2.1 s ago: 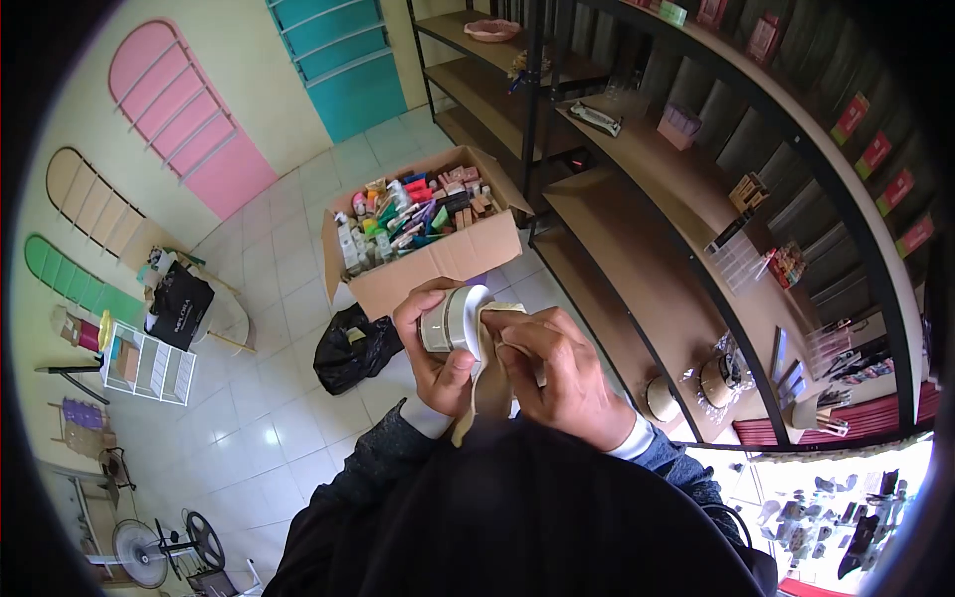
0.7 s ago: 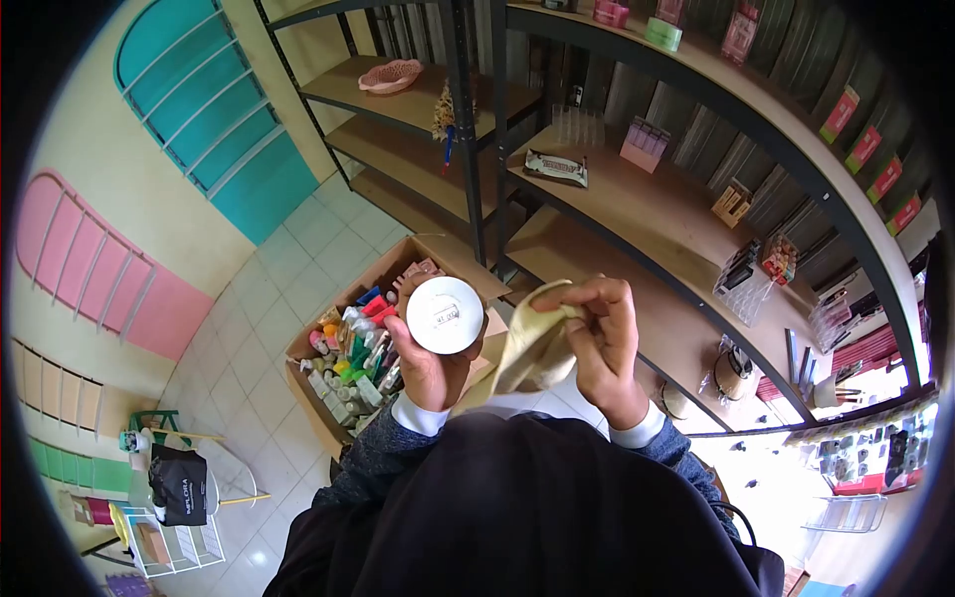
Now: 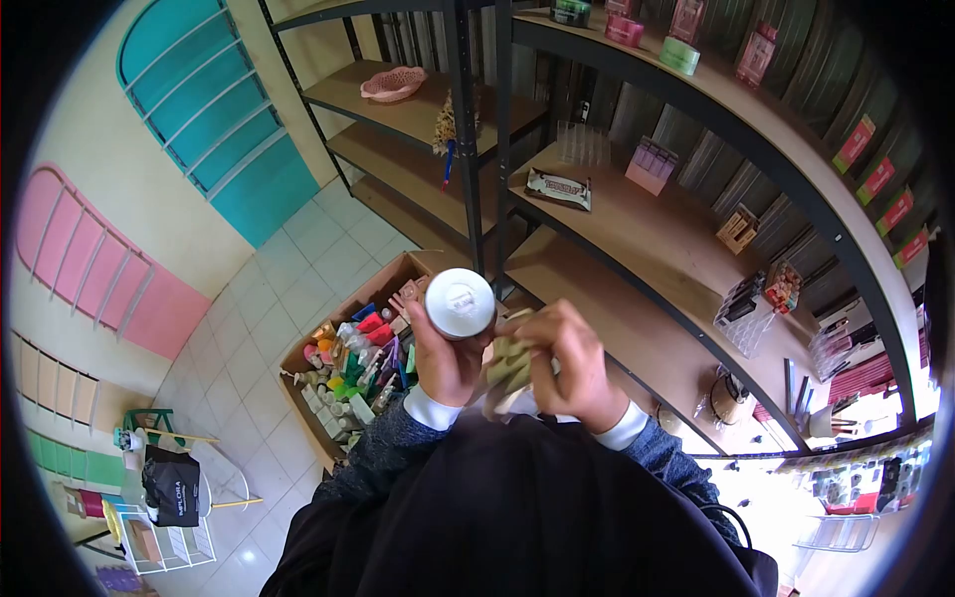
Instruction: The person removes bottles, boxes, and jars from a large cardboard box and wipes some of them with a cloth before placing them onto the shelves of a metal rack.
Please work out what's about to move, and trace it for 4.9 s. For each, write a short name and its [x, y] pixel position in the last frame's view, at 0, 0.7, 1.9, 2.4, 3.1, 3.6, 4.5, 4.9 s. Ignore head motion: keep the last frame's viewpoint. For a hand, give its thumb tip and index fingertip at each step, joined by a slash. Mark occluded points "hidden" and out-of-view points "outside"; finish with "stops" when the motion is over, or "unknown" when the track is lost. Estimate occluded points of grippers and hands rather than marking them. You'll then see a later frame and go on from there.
white-lidded jar with green band: [460, 304] [524, 343] [738, 60] outside outside [553, 7] [564, 11] [564, 11]
yellow cloth: [509, 367] [577, 377] [550, 264] [516, 261] [487, 266] [481, 267] stops
dark green jar: [570, 12] [570, 12] [570, 12] [570, 12] [570, 12] [570, 12] [599, 16] [603, 13]
left hand: [399, 303]/[452, 273] [473, 309]/[533, 311] [540, 268]/[535, 256] [502, 271]/[495, 257] [473, 277]/[468, 261] [471, 277]/[466, 260] [463, 280]/[458, 263] [462, 279]/[457, 262]
right hand: [545, 348]/[526, 330] [539, 363]/[552, 298] [749, 73]/[735, 43] [621, 2]/outside outside [559, 11]/outside [598, 11]/outside [610, 15]/[591, 1]

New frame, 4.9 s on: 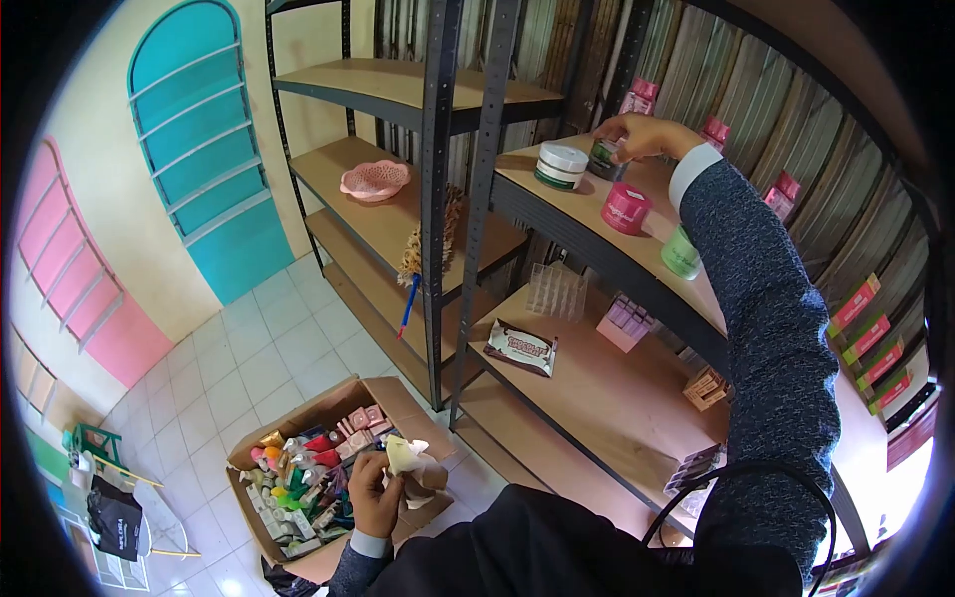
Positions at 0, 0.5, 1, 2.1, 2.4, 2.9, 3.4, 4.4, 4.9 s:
yellow cloth: [415, 464] [402, 471] [317, 520] [523, 474] [567, 436] [530, 446] [556, 432] [426, 508] [550, 491]
small pale carton: hidden hidden [267, 541] [309, 521] [304, 527] [294, 535] [274, 523] [422, 528] [555, 545]
left hand: [399, 475]/[395, 460] [389, 480]/[383, 465] [299, 513]/[307, 503] [322, 522]/[310, 519] [306, 530]/[302, 527] [293, 540]/[294, 533] [297, 538]/[276, 509] [433, 546]/[439, 521] [529, 519]/[555, 516]
right hand: [615, 163]/[596, 138] [620, 165]/[592, 134] [255, 438]/[262, 415] [559, 427]/[551, 421] [600, 390]/[595, 386] [522, 385]/[535, 384] [554, 398]/[580, 392] [454, 479]/[451, 488] [573, 483]/[559, 485]

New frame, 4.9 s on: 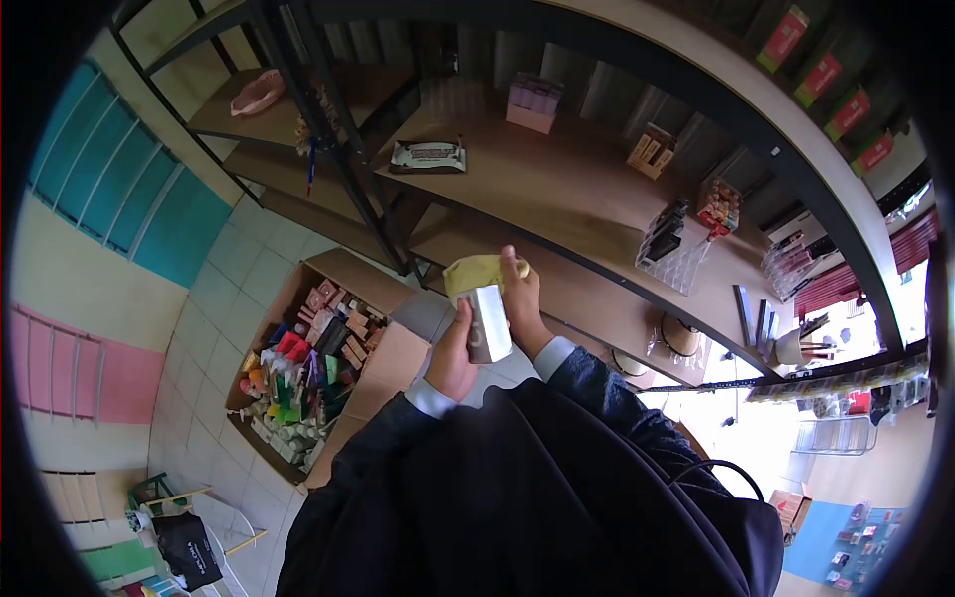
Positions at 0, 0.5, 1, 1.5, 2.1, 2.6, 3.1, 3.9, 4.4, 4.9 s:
yellow cloth: [480, 275] [519, 323] [544, 359] [573, 347] [539, 346] [536, 347] [534, 354] [514, 354] [461, 357] [421, 373]
small pale carton: [486, 324] [506, 300] [534, 302] [724, 305] [719, 270] [715, 271] [717, 266] [714, 266] [750, 247] [631, 212]
left hand: [455, 304]/[491, 299] [470, 290]/[504, 273] [498, 289]/[522, 281] [553, 286]/[570, 305] [505, 288]/[527, 304] [505, 290]/[526, 305] [502, 297]/[525, 311] [510, 315]/[498, 314] [459, 328]/[440, 326] [409, 348]/[397, 350]
right hand: [499, 255]/[493, 267] [546, 271]/[510, 273] [538, 332]/[551, 290] [708, 315]/[728, 292] [707, 283]/[724, 262] [702, 285]/[724, 267] [706, 281]/[722, 265] [704, 288]/[723, 265] [739, 249]/[759, 233] [634, 213]/[634, 194]

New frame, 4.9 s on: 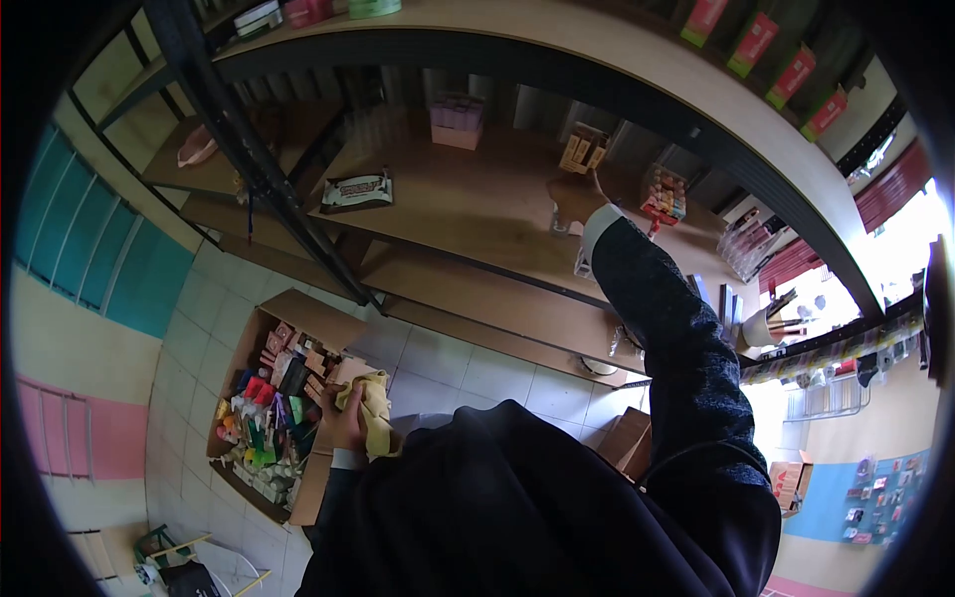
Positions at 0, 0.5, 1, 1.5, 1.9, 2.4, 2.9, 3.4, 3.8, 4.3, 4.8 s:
yellow cloth: [369, 409] [364, 410] [344, 424] [312, 451] [288, 463] [282, 393] [279, 376] [312, 371] [306, 377] [282, 380] [195, 434]
small white-capped bottle: hidden hidden hidden hidden hidden hidden hidden hidden hidden [229, 481] [220, 463]
left hand: [353, 386]/[344, 389] [348, 388]/[339, 390] [324, 401]/[314, 404] [296, 430]/[287, 435] [266, 451]/[266, 453] [257, 446]/[253, 437] [252, 478]/[253, 477] [246, 460]/[239, 460] [241, 456]/[234, 456] [228, 479]/[229, 476] [202, 438]/[211, 415]
right hand: [566, 220]/[564, 199] [572, 227]/[571, 203] [492, 250]/[519, 223] [481, 259]/[499, 251] [413, 263]/[430, 246] [277, 385]/[281, 382] [271, 353]/[266, 358] [302, 348]/[303, 351] [298, 363]/[302, 361] [272, 366]/[278, 363] [199, 445]/[188, 433]

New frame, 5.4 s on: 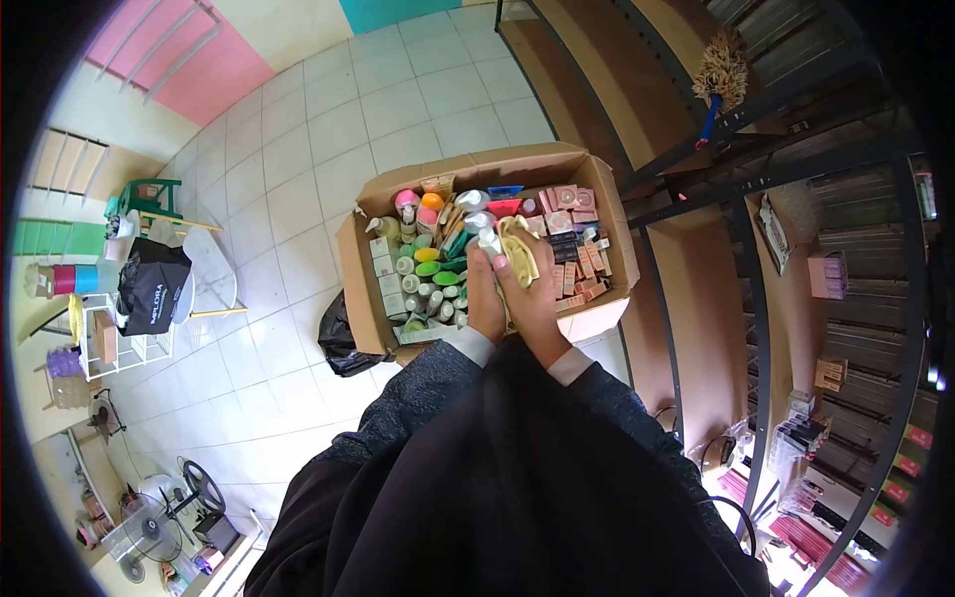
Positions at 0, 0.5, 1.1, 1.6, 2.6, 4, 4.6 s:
yellow cloth: [518, 254] [526, 270] [547, 306] [566, 297] [523, 269] [603, 247] [717, 262]
small white-capped bottle: [489, 243] [503, 263] [528, 294] [514, 289] [473, 275] [511, 263] [669, 300]
clear jar with light green lid: hidden hidden hidden hidden [499, 270] [548, 256] [701, 315]
left hand: [484, 254]/[496, 239] [505, 265]/[500, 248] [521, 295]/[521, 286] [419, 328]/[410, 323] [516, 291]/[481, 249] [565, 276]/[552, 220] [703, 360]/[716, 259]
right hand: [503, 255]/[518, 231] [548, 253]/[527, 246] [562, 273]/[531, 276] [594, 263]/[562, 264] [553, 237]/[504, 232] [588, 255]/[612, 191] [767, 266]/[734, 226]

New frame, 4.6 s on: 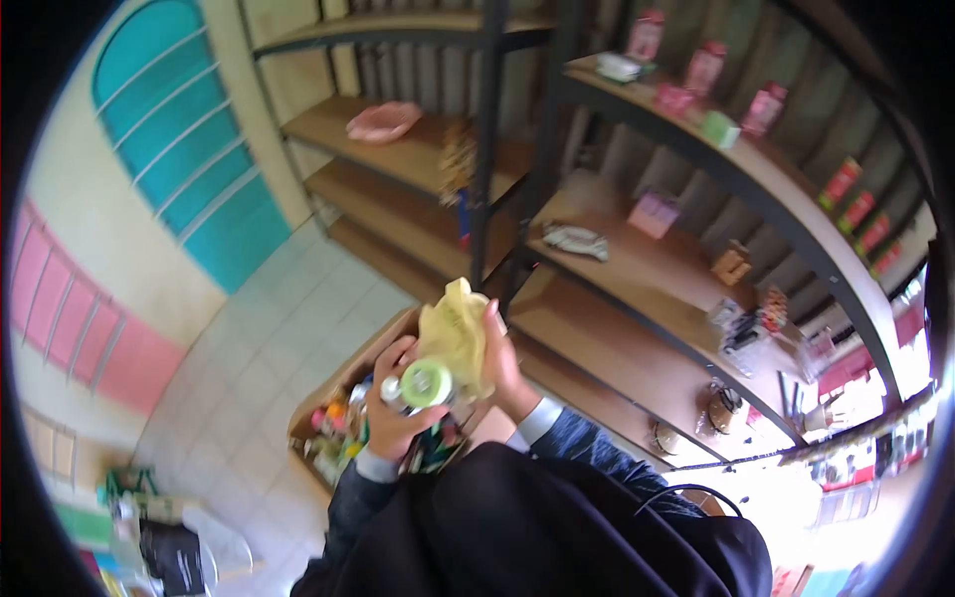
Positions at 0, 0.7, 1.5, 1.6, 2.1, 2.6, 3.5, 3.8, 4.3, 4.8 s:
yellow cloth: [457, 334] [682, 300] [736, 265] [732, 246] [660, 188] [606, 235] [580, 256] [587, 256] [590, 260] [572, 273]
small white-capped bottle: [392, 393] [621, 300] [690, 270] [691, 265] [666, 245] [598, 279] [570, 298] [576, 297] [580, 302] [562, 318]
clear jar with light green lid: [425, 384] [649, 310] [719, 259] [721, 256] [713, 226] [746, 106] [720, 111] [718, 115] [718, 117] [727, 118]
left hand: [446, 405]/[418, 345] [654, 312]/[650, 291] [713, 266]/[704, 265] [722, 271]/[706, 260] [699, 255]/[669, 215] [637, 280]/[606, 254] [603, 293]/[572, 274] [609, 290]/[580, 274] [612, 294]/[580, 278] [594, 307]/[562, 291]
right hand: [494, 302]/[454, 301] [695, 325]/[650, 260] [741, 279]/[718, 228] [742, 275]/[725, 225] [719, 242]/[725, 196] [750, 119]/[739, 77] [726, 126]/[710, 90] [725, 128]/[709, 93] [722, 101]/[717, 88] [731, 117]/[723, 97]

